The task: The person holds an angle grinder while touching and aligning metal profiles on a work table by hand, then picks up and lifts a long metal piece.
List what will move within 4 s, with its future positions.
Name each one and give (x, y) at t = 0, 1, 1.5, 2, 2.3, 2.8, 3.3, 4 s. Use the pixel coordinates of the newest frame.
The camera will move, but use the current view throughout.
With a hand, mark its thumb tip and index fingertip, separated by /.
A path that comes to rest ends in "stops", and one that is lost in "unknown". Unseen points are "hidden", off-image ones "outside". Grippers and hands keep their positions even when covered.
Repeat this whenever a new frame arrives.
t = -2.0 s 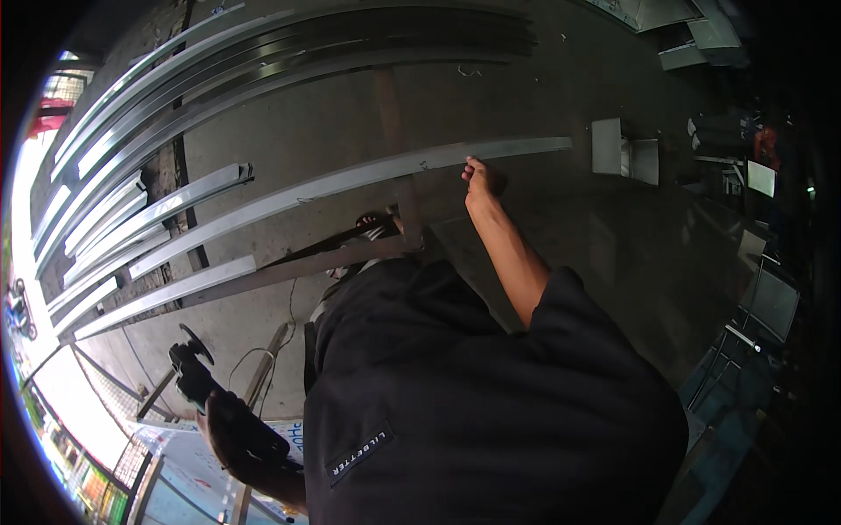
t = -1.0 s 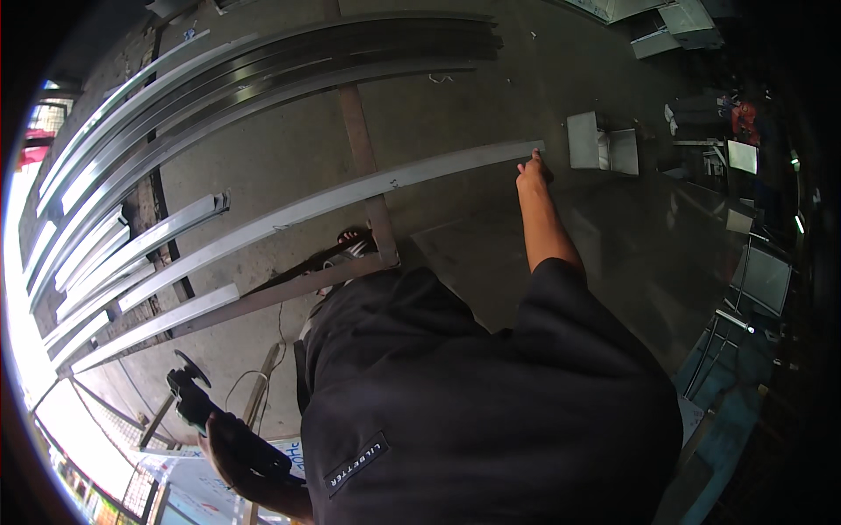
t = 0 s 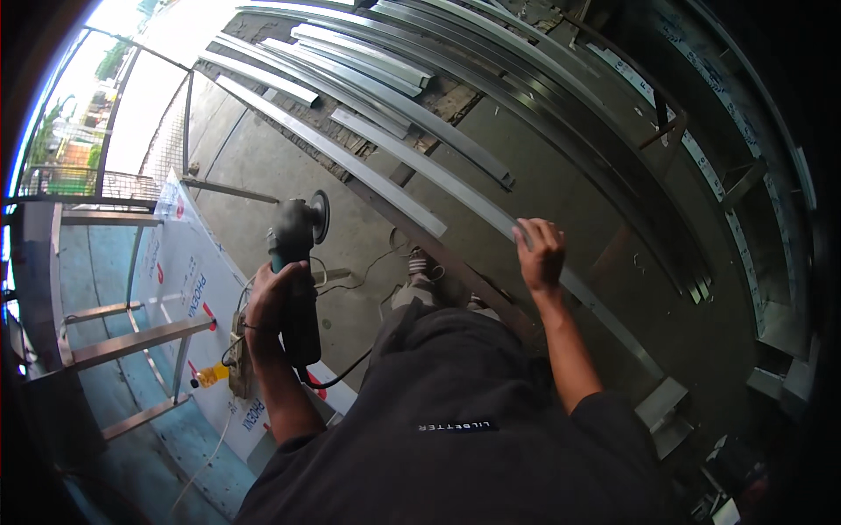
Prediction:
angle grinder: (294, 269) (259, 245) (261, 242) (261, 241) (258, 242) (258, 242) (258, 248) (258, 251)
long narrow metal strip: (506, 226) (476, 198) (478, 200) (466, 189) (463, 184) (451, 174) (435, 173) (428, 170)
left hand: (301, 264)/(299, 272) (262, 237)/(265, 245) (265, 235)/(266, 243) (264, 236)/(269, 241) (262, 235)/(266, 241) (261, 236)/(265, 241) (260, 241)/(265, 247) (262, 243)/(266, 249)
right hand: (518, 230)/(522, 223) (429, 177)/(430, 173) (435, 178)/(435, 175) (404, 161)/(406, 155) (407, 156)/(411, 156) (393, 149)/(398, 146) (360, 129)/(363, 126) (356, 123)/(356, 122)

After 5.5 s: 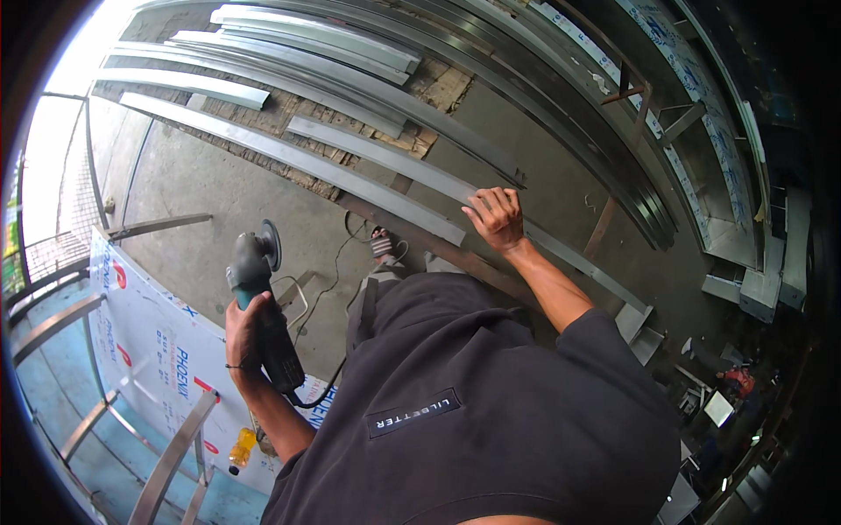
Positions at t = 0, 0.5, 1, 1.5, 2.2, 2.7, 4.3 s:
angle grinder: (260, 299) (283, 293) (296, 290) (301, 294) (304, 294) (305, 294) (260, 176)
left hand: (265, 293)/(265, 298) (289, 287)/(286, 293) (305, 285)/(299, 294) (311, 287)/(305, 298) (315, 288)/(308, 297) (316, 289)/(309, 295) (277, 184)/(249, 172)
right hand: (470, 207)/(474, 203) (471, 209)/(472, 205) (490, 219)/(492, 204) (483, 209)/(483, 205) (480, 201)/(486, 205) (483, 197)/(486, 205) (486, 208)/(497, 204)

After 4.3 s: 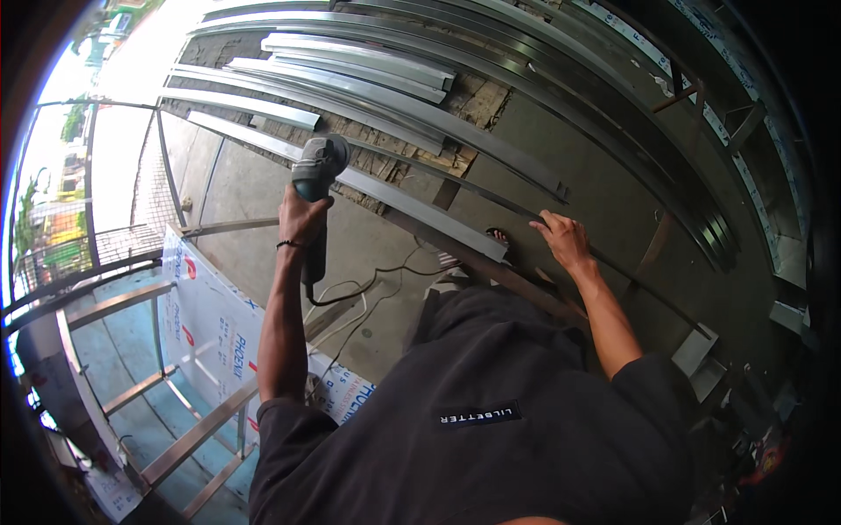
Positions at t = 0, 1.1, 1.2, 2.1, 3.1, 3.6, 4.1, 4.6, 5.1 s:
angle grinder: (313, 192) (323, 172) (326, 173) (307, 183) (319, 173) (340, 177) (331, 168) (325, 174) (324, 167)
left hand: (327, 199)/(304, 188) (333, 182)/(310, 171) (336, 184)/(313, 172) (316, 190)/(302, 175) (328, 185)/(308, 171) (346, 193)/(324, 178) (336, 182)/(316, 166) (334, 189)/(313, 173) (332, 183)/(309, 169)
right hand: (533, 223)/(545, 219) (535, 225)/(544, 214) (535, 225)/(544, 214) (544, 242)/(559, 242) (508, 228)/(524, 227) (509, 225)/(526, 225) (505, 222)/(525, 222) (472, 200)/(495, 203) (465, 212)/(484, 209)

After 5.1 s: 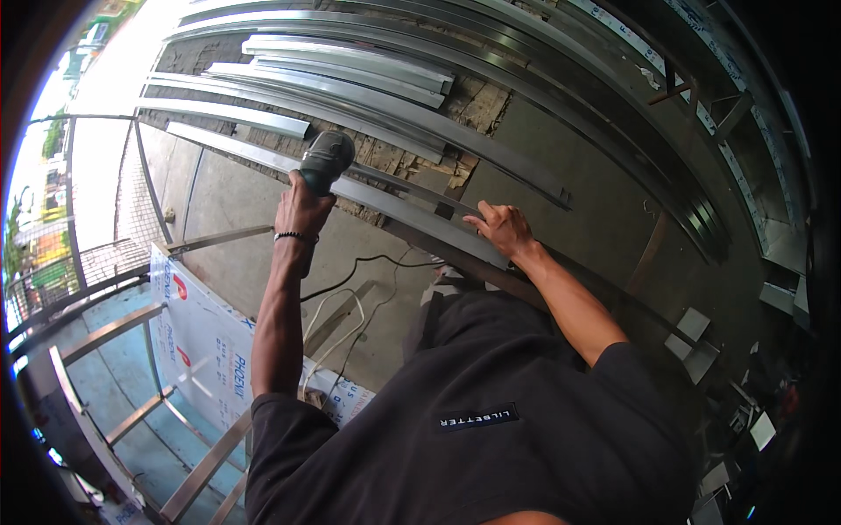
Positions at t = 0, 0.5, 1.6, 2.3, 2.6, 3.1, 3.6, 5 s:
angle grinder: (318, 180) (317, 183) (317, 189) (349, 193) (340, 192) (350, 194) (358, 195) (368, 198)
long narrow metal strip: (499, 223) (500, 223) (498, 223) (500, 224) (501, 226) (503, 227) (507, 229) (525, 242)
left hand: (328, 197)/(302, 183) (326, 199)/(302, 186) (325, 205)/(300, 191) (348, 213)/(328, 196) (343, 212)/(325, 196) (350, 213)/(333, 197) (358, 215)/(342, 199) (373, 216)/(349, 195)
right hand: (466, 221)/(486, 217) (466, 222)/(486, 218) (468, 220)/(487, 218) (469, 222)/(486, 218) (467, 222)/(485, 218) (467, 222)/(485, 217) (467, 222)/(484, 215) (562, 270)/(576, 265)

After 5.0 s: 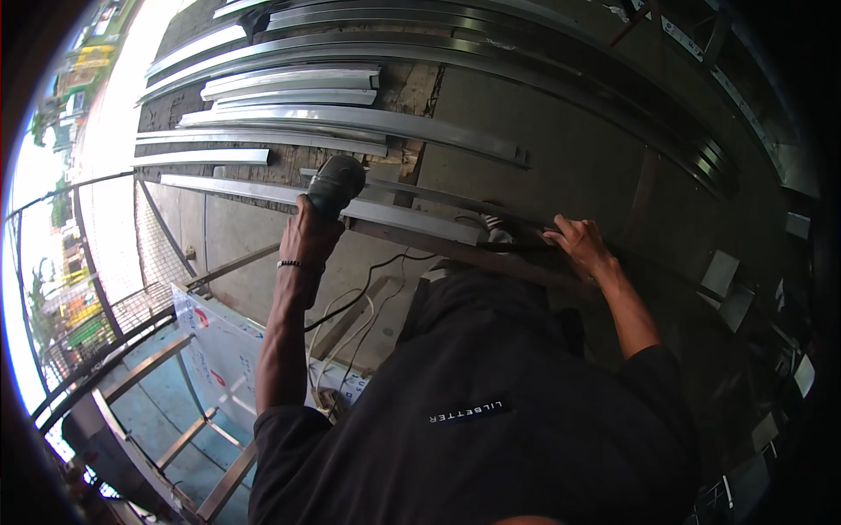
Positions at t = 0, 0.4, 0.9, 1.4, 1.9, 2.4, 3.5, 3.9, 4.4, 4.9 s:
angle grinder: (325, 206) (348, 208) (347, 208) (386, 212) (438, 221) (463, 224) (385, 249) (384, 262) (391, 257) (356, 263)
long narrow metal strip: (499, 213) (503, 217) (505, 218) (507, 218) (510, 220) (519, 223) (527, 213) (529, 207) (482, 203) (476, 198)
left hand: (333, 222)/(308, 207) (353, 229)/(330, 211) (354, 226)/(331, 209) (385, 236)/(364, 215) (427, 246)/(408, 222) (448, 249)/(432, 222) (404, 277)/(378, 251) (399, 285)/(376, 263) (410, 276)/(384, 255) (377, 276)/(353, 259)

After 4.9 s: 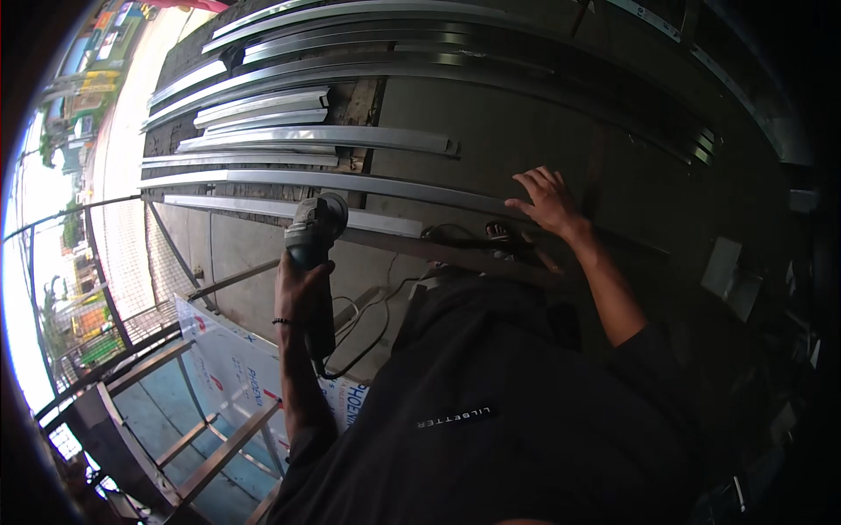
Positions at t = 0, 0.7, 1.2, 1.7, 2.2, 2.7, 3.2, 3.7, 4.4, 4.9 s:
angle grinder: (311, 255) (310, 206) (308, 201) (331, 206) (392, 213) (427, 220) (447, 224) (357, 231) (358, 217) (349, 214)
long narrow metal strip: (427, 193) (430, 201) (431, 198) (430, 199) (437, 201) (444, 204) (446, 204) (435, 197) (433, 198) (428, 205)
left hand: (327, 265)/(311, 252) (320, 219)/(298, 206) (315, 218)/(295, 205) (341, 224)/(320, 209) (391, 234)/(369, 216) (421, 248)/(399, 223) (441, 252)/(422, 228) (371, 253)/(350, 230) (372, 238)/(350, 223) (363, 233)/(347, 221)
right hand: (509, 204)/(517, 180) (533, 228)/(541, 218) (532, 227)/(544, 224) (531, 227)/(543, 224) (528, 227)/(542, 225) (525, 227)/(541, 225) (521, 226)/(535, 223) (465, 207)/(471, 187) (605, 249)/(606, 244) (601, 254)/(600, 248)

